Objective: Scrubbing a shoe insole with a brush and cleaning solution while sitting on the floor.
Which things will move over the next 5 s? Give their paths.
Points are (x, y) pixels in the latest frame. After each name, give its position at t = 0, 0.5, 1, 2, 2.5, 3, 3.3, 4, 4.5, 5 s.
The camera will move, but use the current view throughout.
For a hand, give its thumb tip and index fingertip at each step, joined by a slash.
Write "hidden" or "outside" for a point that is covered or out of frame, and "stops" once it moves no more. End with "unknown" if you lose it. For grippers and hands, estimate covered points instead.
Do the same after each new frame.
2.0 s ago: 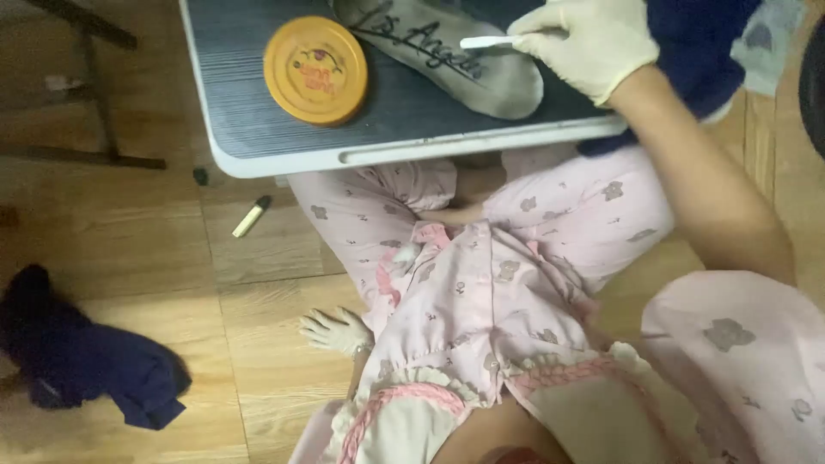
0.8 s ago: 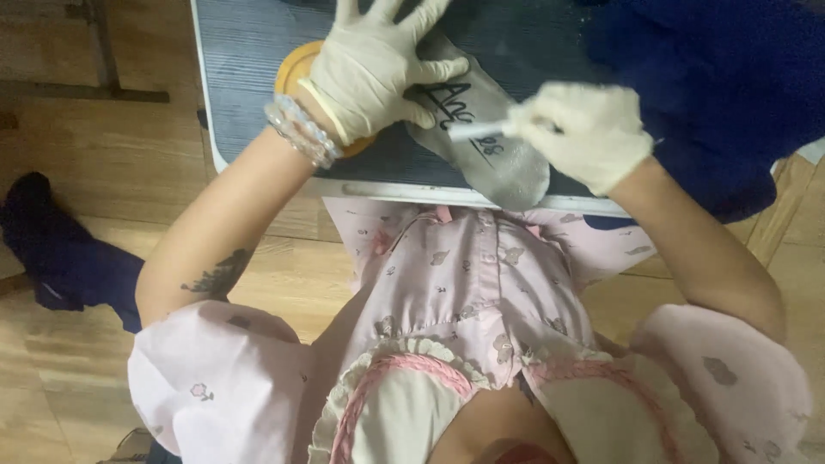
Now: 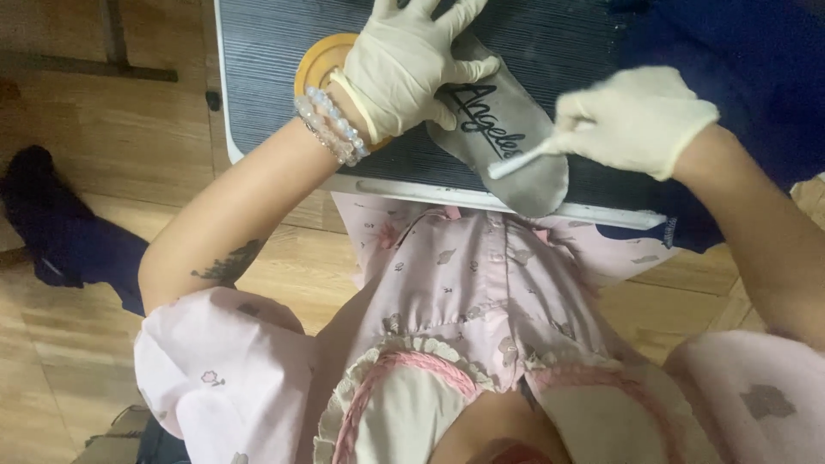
white toothbrush: (528, 157) (521, 157) (508, 149) (555, 122) (534, 145) (542, 146) (542, 150) (534, 146) (549, 84) (556, 114)
grey shoe insole with black lettering: (480, 113) (484, 120) (484, 128) (488, 94) (496, 90) (496, 86) (496, 86) (494, 89) (491, 86) (489, 93)
left hand: (440, 124)/(496, 55) (440, 130)/(497, 66) (440, 131)/(501, 71) (467, 131)/(514, 64) (463, 125)/(512, 61) stops
right hand: (547, 150)/(582, 149) (535, 152)/(577, 147) (514, 145)/(562, 140) (573, 116)/(577, 107) (550, 138)/(555, 144) (557, 146)/(578, 156) (558, 148)/(574, 159) (547, 144)/(576, 152) (564, 83)/(584, 100) (570, 116)/(592, 132)

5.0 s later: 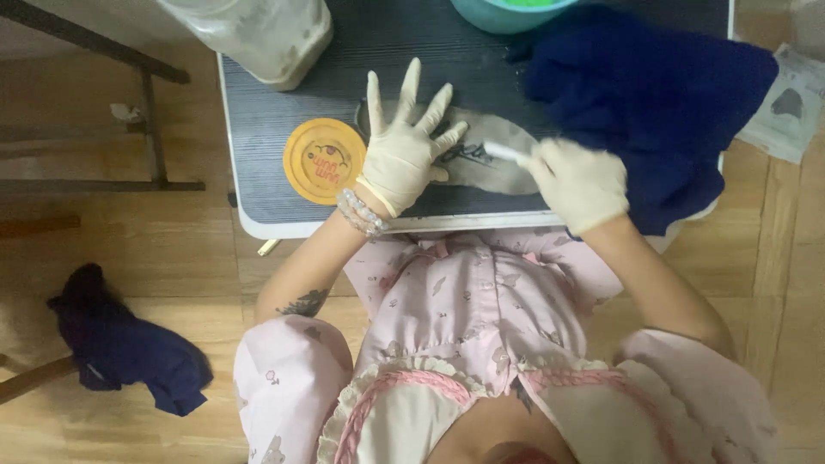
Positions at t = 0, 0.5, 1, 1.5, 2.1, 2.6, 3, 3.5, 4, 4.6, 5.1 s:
white toothbrush: (516, 156) (519, 132) (498, 133) (485, 116) (486, 138) (510, 133) (514, 154) (526, 171) (551, 150) (537, 182) (557, 173)
grey shoe insole with black lettering: (458, 150) (464, 142) (464, 134) stops
left hand: (443, 177)/(467, 124) (444, 174)/(461, 124) (446, 171)/(463, 80) (447, 174)/(458, 95) stops
right hand: (526, 156)/(548, 165) (516, 131)/(538, 133) (509, 133)/(521, 134) (493, 108)/(510, 115) (492, 134)/(501, 131) (522, 130)/(539, 133) (516, 152)/(536, 158) (540, 170)/(554, 170) (558, 151)/(570, 146) (545, 184)/(561, 188) (566, 175)/(580, 179)

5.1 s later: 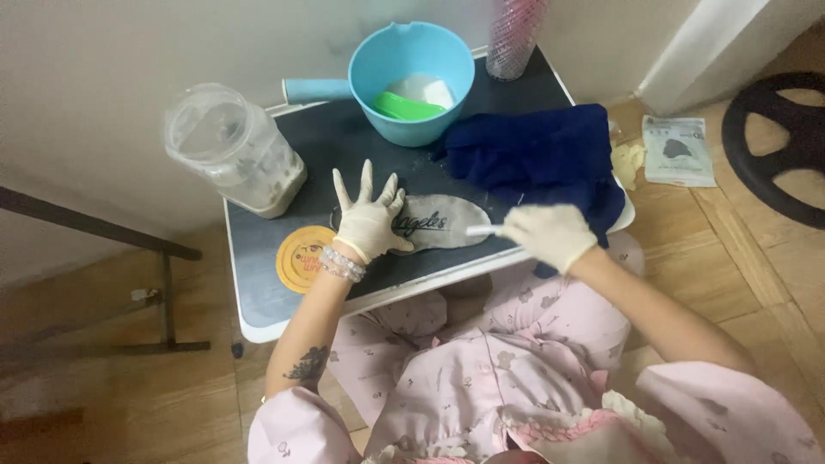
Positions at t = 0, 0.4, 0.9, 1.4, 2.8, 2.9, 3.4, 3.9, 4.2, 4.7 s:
white toothbrush: (491, 229) (490, 231) (493, 228) (483, 250) (486, 200) (472, 207) (463, 220) (456, 222) (467, 200) (454, 200)
right hand: (497, 228)/(511, 230) (504, 230)/(516, 231) (505, 229)/(520, 231) (492, 247)/(508, 252) (493, 199)/(505, 202) (472, 209)/(487, 209) (464, 220)/(478, 220) (457, 219)/(471, 225) (473, 200)/(487, 201) (456, 196)/(471, 202)

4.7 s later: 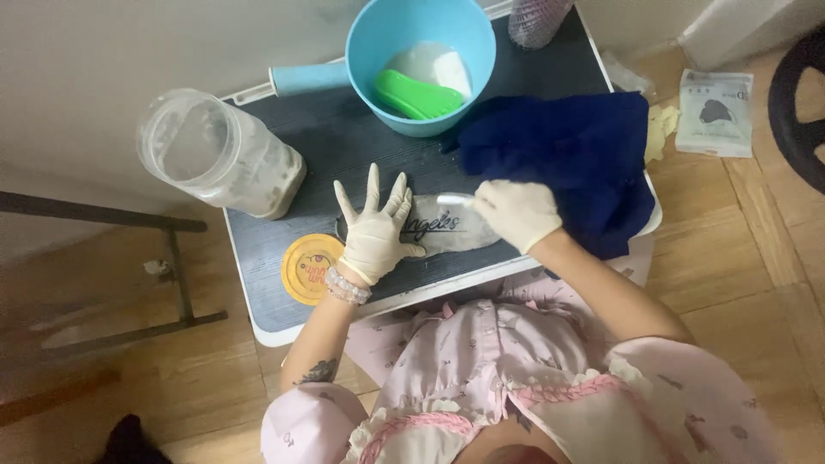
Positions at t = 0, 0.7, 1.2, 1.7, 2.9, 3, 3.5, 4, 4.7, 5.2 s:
white toothbrush: (463, 201) (478, 219) (475, 231) (476, 237) (491, 223) (471, 231) (473, 233) (478, 236) (506, 237) (511, 230)
right hand: (465, 199)/(481, 202) (482, 219)/(498, 222) (488, 228)/(498, 229) (487, 234)/(498, 238) (495, 225)/(508, 229) (479, 231)/(492, 238) (478, 233)/(492, 238) (484, 235)/(497, 246) (524, 235)/(535, 243) (527, 236)/(539, 240)

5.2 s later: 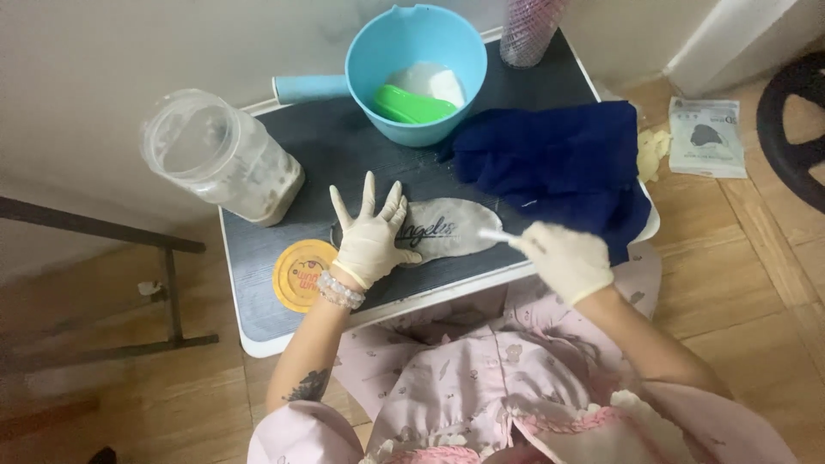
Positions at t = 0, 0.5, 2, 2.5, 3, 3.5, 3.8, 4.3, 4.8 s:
white toothbrush: (503, 237) (504, 226) (497, 225) (495, 228) (489, 230) (483, 230) (500, 239) (501, 246) (509, 235)
right hand: (517, 243)/(530, 248) (520, 230)/(531, 238) (510, 230)/(521, 237) (507, 233)/(518, 240) (502, 235)/(510, 241) (497, 234)/(506, 242) (515, 245)/(525, 252) (513, 252)/(527, 258) (520, 240)/(535, 246)

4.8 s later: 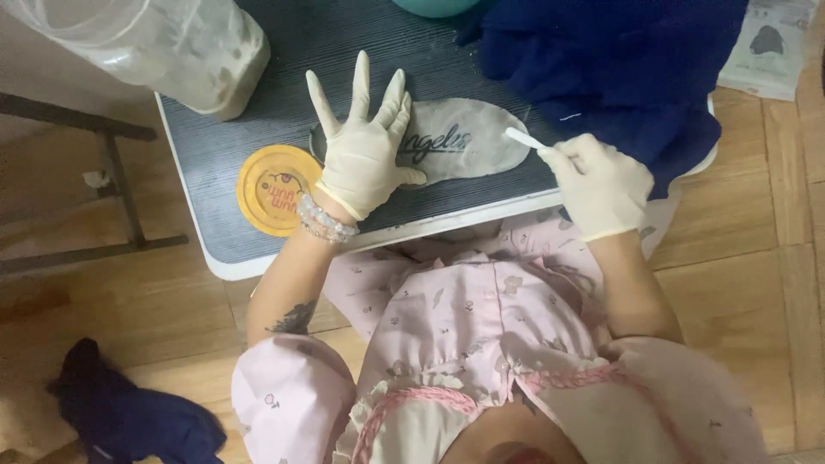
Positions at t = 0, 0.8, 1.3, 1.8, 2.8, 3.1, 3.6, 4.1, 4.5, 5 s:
white toothbrush: (532, 143) (531, 149) (535, 132) (523, 131) (530, 123) (531, 134) (522, 120) (509, 138) (511, 131) (504, 136)
right hand: (546, 150)/(562, 160) (551, 160)/(565, 162) (546, 142)/(564, 143) (536, 140)/(549, 142) (545, 131)/(558, 135) (545, 144)/(562, 146) (541, 124)/(551, 133) (528, 146)/(536, 156) (528, 140)/(538, 148) (522, 141)/(537, 154)

